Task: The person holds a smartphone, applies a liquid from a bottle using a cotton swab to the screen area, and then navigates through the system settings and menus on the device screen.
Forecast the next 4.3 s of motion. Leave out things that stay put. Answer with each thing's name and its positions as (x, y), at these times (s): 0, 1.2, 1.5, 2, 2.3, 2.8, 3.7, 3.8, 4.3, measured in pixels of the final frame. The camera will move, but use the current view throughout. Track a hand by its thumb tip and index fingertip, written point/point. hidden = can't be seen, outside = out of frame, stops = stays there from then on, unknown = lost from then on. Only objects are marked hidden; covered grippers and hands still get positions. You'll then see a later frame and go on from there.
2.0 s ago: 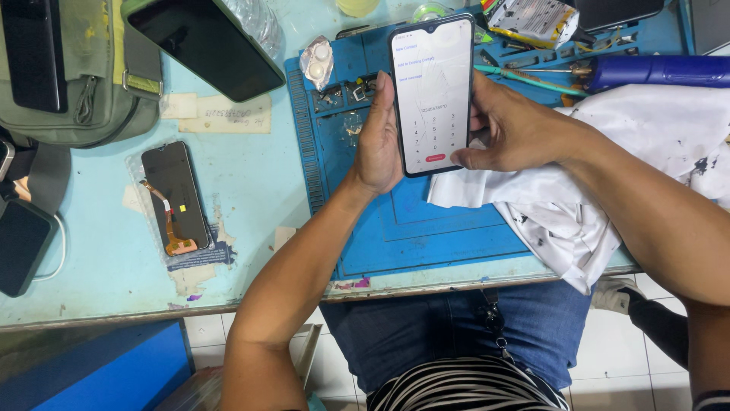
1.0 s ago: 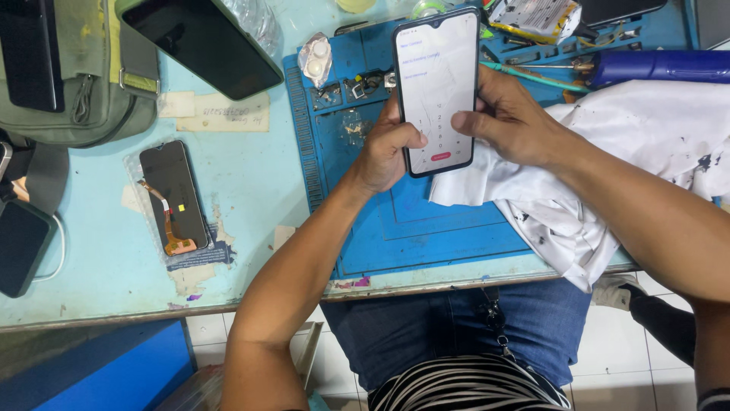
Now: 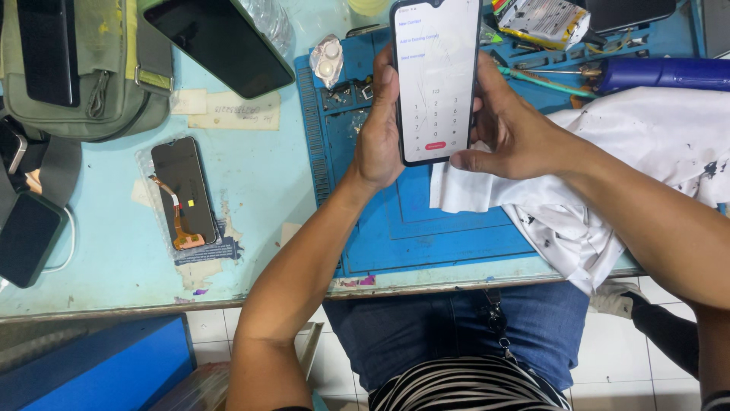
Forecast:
smartphone with cracked lit screen: (436, 80) (436, 80) (439, 79) (451, 79) (474, 99) (483, 105) (481, 113) (480, 112) (475, 110)
left hand: (386, 73)/(416, 42) (411, 130)/(424, 44) (387, 79)/(434, 54) (397, 83)/(470, 79) (420, 93)/(494, 94) (434, 106)/(497, 105) (429, 99)/(499, 106) (430, 98)/(500, 108) (421, 92)/(490, 101)
right hand: (453, 160)/(455, 44) (439, 167)/(465, 34) (438, 170)/(480, 24) (455, 146)/(513, 1) (515, 80)/(515, 7) (516, 66)/(516, 31) (517, 77)/(507, 26) (516, 77)/(506, 25) (490, 106)/(504, 18)

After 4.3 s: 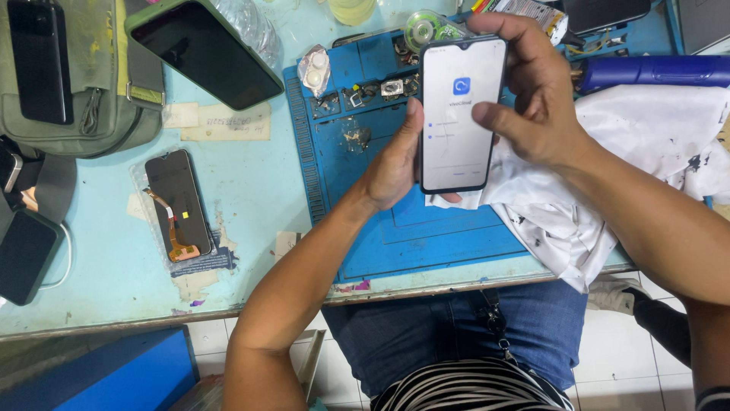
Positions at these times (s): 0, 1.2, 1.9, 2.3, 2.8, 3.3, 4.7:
smartphone with cracked lit screen: (460, 115) (433, 86) (451, 101) (456, 103) (456, 104) (457, 107) (435, 90)
left hand: (406, 100)/(475, 105) (384, 88)/(450, 83) (429, 161)/(449, 86) (428, 183)/(453, 93) (421, 180)/(445, 82) (423, 180)/(441, 80) (409, 169)/(426, 68)
right hand: (473, 111)/(482, 25) (443, 154)/(446, 51) (489, 78)/(488, 8) (501, 77)/(491, 19) (482, 101)/(486, 19) (473, 109)/(485, 22) (456, 166)/(477, 11)

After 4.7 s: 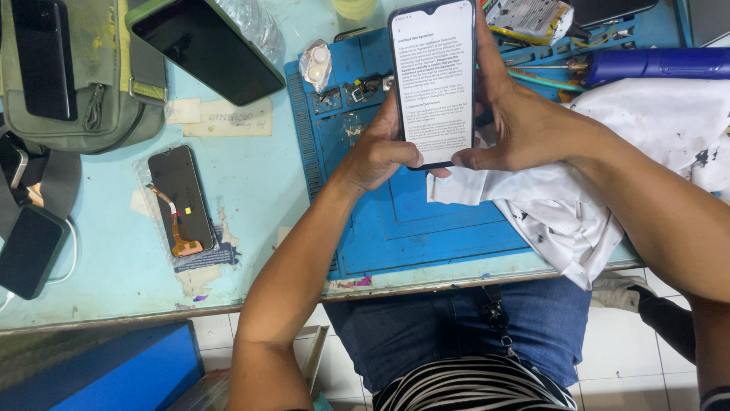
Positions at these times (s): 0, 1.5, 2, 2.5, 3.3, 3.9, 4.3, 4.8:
smartphone with cracked lit screen: (436, 85) (442, 89) (447, 91) (453, 98) (462, 103) (455, 102) (426, 81) (425, 80)
left hand: (411, 165)/(427, 63) (427, 161)/(435, 70) (424, 134)/(445, 75) (396, 92)/(474, 92) (406, 96)/(479, 95) (401, 93)/(476, 94) (375, 78)/(452, 73) (374, 78)/(449, 72)
right hand: (458, 161)/(477, 3) (456, 151)/(479, 6) (457, 119)/outside (482, 93)/(491, 8) (502, 76)/(494, 29) (489, 95)/(484, 26) (455, 152)/(443, 47) (454, 148)/(442, 48)

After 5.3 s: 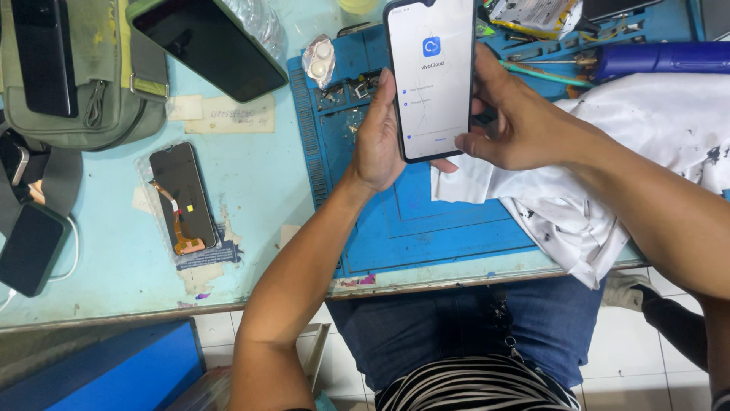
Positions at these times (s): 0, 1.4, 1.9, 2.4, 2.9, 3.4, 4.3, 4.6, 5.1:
smartphone with cracked lit screen: (432, 76) (433, 81) (462, 96) (428, 78) (454, 89) (464, 93) (441, 83) (443, 84) (424, 70)
left hand: (379, 74)/(458, 70) (380, 78)/(457, 72) (409, 90)/(476, 91) (379, 79)/(455, 72) (401, 90)/(470, 89) (412, 96)/(472, 91) (389, 85)/(456, 81) (389, 86)/(459, 82) (377, 77)/(450, 68)
right hand: (461, 146)/(444, 49) (451, 146)/(447, 44) (503, 53)/(496, 16) (452, 130)/(440, 58) (487, 80)/(479, 43) (502, 61)/(500, 15) (459, 115)/(494, 4) (454, 121)/(490, 7) (446, 134)/(442, 54)

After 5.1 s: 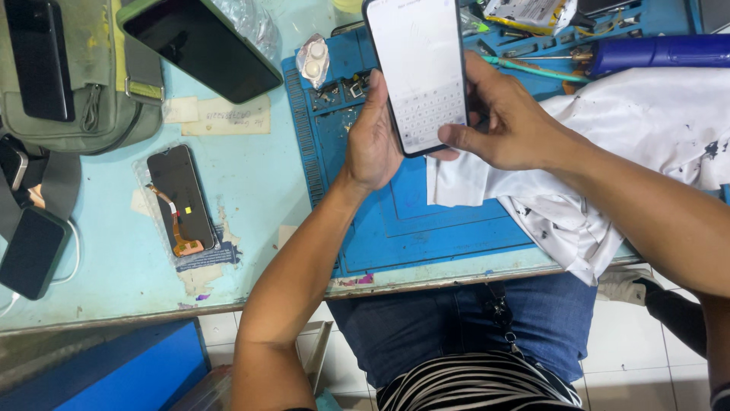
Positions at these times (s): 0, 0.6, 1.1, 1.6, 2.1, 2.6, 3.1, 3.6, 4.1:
smartphone with cracked lit screen: (421, 71) (435, 72) (436, 74) (438, 75) (445, 75) (442, 77) stops
left hand: (374, 78)/(447, 68) (410, 125)/(429, 59) (420, 129)/(428, 70) (421, 139)/(429, 68) (419, 153)/(427, 61) (416, 152)/(430, 67) (415, 154)/(430, 71) (411, 152)/(429, 72) (411, 153)/(435, 72)
right hand: (443, 135)/(439, 55) (453, 141)/(440, 65) (453, 141)/(440, 69) (444, 137)/(442, 75) (441, 125)/(446, 68) (447, 128)/(444, 78) (452, 123)/(439, 85) (457, 126)/(440, 88) (467, 129)/(441, 88)

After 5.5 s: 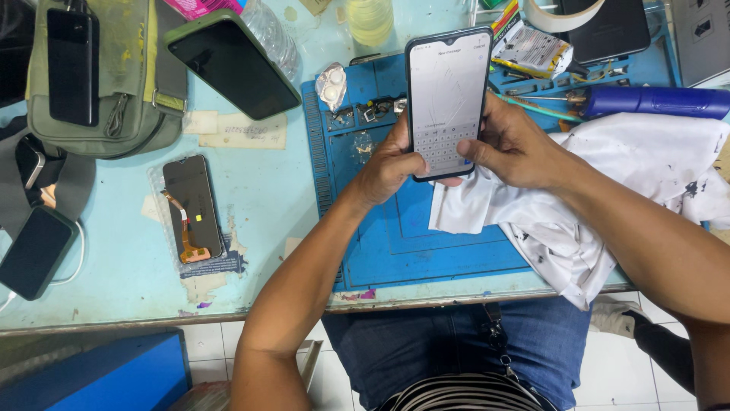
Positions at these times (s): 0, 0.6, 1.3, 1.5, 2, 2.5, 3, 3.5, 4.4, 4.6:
left hand: (420, 171)/(443, 99) (422, 174)/(432, 92) (425, 182)/(438, 96) (428, 183)/(438, 94) (430, 189)/(438, 94) (425, 186)/(438, 95) (424, 182)/(436, 96) (438, 161)/(440, 103) (420, 173)/(435, 101) (420, 173)/(434, 102)
right hand: (460, 151)/(447, 110) (454, 153)/(449, 105) (447, 156)/(452, 96) (445, 155)/(455, 90) (440, 160)/(460, 83) (439, 170)/(462, 83) (443, 166)/(462, 75) (454, 168)/(452, 83) (456, 160)/(447, 89) (460, 158)/(445, 92)

